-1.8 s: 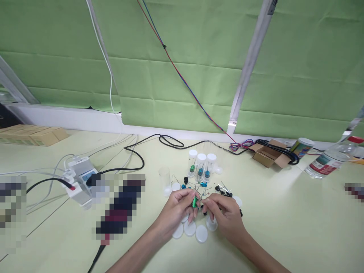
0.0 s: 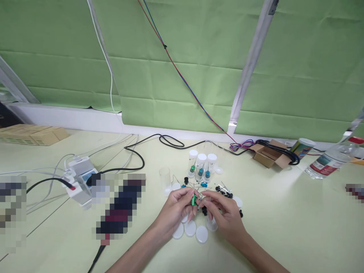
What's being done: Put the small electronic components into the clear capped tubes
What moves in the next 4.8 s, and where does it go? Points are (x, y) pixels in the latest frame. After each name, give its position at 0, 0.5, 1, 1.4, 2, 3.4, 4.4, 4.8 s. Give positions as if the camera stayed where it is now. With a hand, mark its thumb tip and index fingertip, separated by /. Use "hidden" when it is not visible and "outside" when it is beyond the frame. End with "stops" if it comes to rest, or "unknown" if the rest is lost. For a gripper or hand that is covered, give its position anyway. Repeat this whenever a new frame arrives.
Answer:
green cylindrical component with wire leads: (193, 200) (194, 200) (194, 200) (194, 200) (195, 198) (196, 198) (190, 191) (193, 194)
left hand: (197, 191)/(199, 198) (197, 190)/(199, 198) (197, 190)/(199, 198) (197, 190)/(200, 198) (198, 190)/(202, 195) (202, 199)/(205, 199) (198, 192)/(198, 190) (201, 195)/(201, 194)
right hand: (206, 201)/(200, 196) (207, 199)/(201, 196) (206, 198)/(202, 205) (207, 197)/(204, 211) (207, 195)/(204, 207) (207, 192)/(209, 209) (206, 195)/(203, 191) (209, 191)/(208, 200)

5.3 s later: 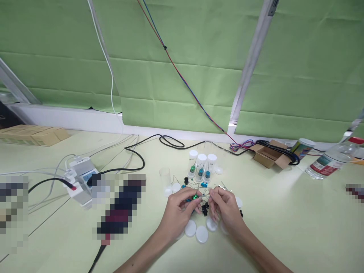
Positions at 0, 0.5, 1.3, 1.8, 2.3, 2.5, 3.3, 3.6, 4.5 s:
green cylindrical component with wire leads: (195, 197) (195, 196) (192, 193) (193, 194) (193, 194) (193, 194) (186, 192) (190, 193) (191, 197)
left hand: (202, 199)/(204, 199) (201, 197)/(203, 197) (200, 196)/(199, 194) (202, 196)/(201, 194) (201, 195)/(202, 194) (200, 195)/(202, 194) (196, 190)/(195, 190) (199, 194)/(196, 192) (197, 196)/(200, 195)
right hand: (210, 189)/(212, 203) (209, 189)/(209, 202) (207, 193)/(205, 191) (208, 193)/(209, 202) (208, 194)/(212, 204) (208, 193)/(212, 205) (212, 191)/(209, 194) (209, 194)/(206, 196) (213, 192)/(211, 193)

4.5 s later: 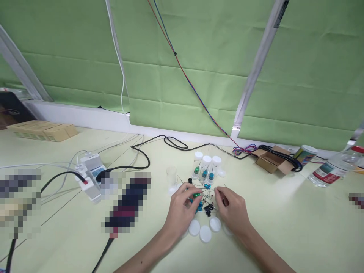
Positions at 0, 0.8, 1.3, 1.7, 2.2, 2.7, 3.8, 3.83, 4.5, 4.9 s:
green cylindrical component with wire leads: (196, 196) (212, 216) (208, 208) (206, 203) (207, 203) (205, 202) (202, 195) (202, 195) (200, 191) (200, 191)
left hand: (202, 195)/(205, 195) (210, 221)/(217, 216) (206, 210)/(214, 205) (204, 199)/(211, 197) (205, 198)/(210, 196) (204, 195)/(207, 194) (205, 191)/(203, 191) (206, 191)/(204, 191) (202, 189)/(201, 188) (201, 188)/(198, 187)
right hand: (217, 192)/(215, 193) (201, 186)/(189, 186) (214, 187)/(206, 191) (227, 189)/(223, 190) (223, 186)/(223, 192) (216, 185)/(219, 189) (207, 192)/(214, 196) (206, 192)/(214, 196) (203, 196)/(206, 195) (203, 192)/(204, 193)

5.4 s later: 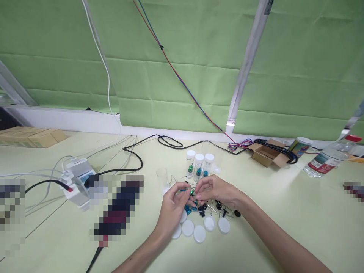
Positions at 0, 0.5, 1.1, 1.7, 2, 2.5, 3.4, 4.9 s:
left hand: (192, 190)/(191, 188) (195, 192)/(193, 189) (198, 196)/(199, 194) (198, 196)/(199, 192) (199, 199)/(199, 192) (200, 199)/(200, 192) (199, 199)/(199, 195) (184, 184)/(194, 191)
right hand: (196, 198)/(196, 194) (197, 194)/(198, 192) (202, 202)/(201, 197) (204, 198)/(200, 193) (205, 199)/(200, 193) (204, 198)/(202, 193) (204, 202)/(200, 197) (208, 201)/(202, 197)

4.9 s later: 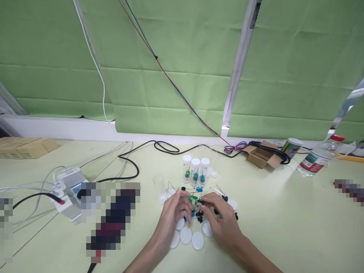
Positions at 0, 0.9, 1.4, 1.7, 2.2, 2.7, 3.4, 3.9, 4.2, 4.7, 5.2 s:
green cylindrical component with wire leads: (193, 199) (194, 201) (193, 201) (194, 202) (194, 203) (193, 202) (193, 202) (196, 206) (196, 206) (194, 203) (197, 208)
small black component: (202, 202) (202, 201) (201, 203) (202, 203) (202, 204) (201, 203) (201, 203) (203, 207) (203, 208) (202, 205) (204, 211)
left hand: (181, 190)/(191, 197) (192, 196)/(197, 210) (191, 195)/(194, 213) (192, 196)/(194, 213) (191, 197)/(193, 214) (190, 196)/(192, 213) (189, 196)/(192, 213) (194, 200)/(193, 220) (193, 199)/(193, 219) (193, 198)/(193, 214) (196, 201)/(193, 223)
right hand: (205, 206)/(200, 203) (205, 205)/(200, 200) (203, 209)/(200, 201) (204, 207)/(199, 202) (205, 206)/(201, 203) (204, 209)/(200, 202) (203, 210)/(199, 200) (205, 207)/(204, 218) (207, 206)/(207, 219) (203, 210)/(199, 204) (207, 206)/(211, 225)

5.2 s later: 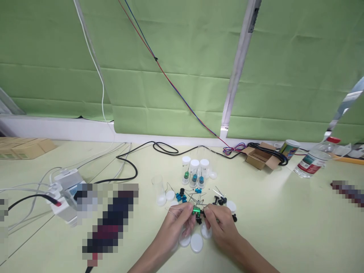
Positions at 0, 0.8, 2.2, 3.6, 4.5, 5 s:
small black component: (203, 212) (201, 208) (202, 207) (202, 208) (201, 205) (201, 208)
left hand: (195, 203)/(192, 224) (192, 200)/(192, 218) (191, 199)/(193, 218) (193, 199)/(193, 218) (192, 198)/(192, 215) (194, 200)/(193, 219)
right hand: (206, 208)/(210, 227) (202, 211)/(199, 212) (205, 210)/(201, 206) (207, 207)/(204, 215) (205, 208)/(201, 208) (204, 209)/(200, 213)

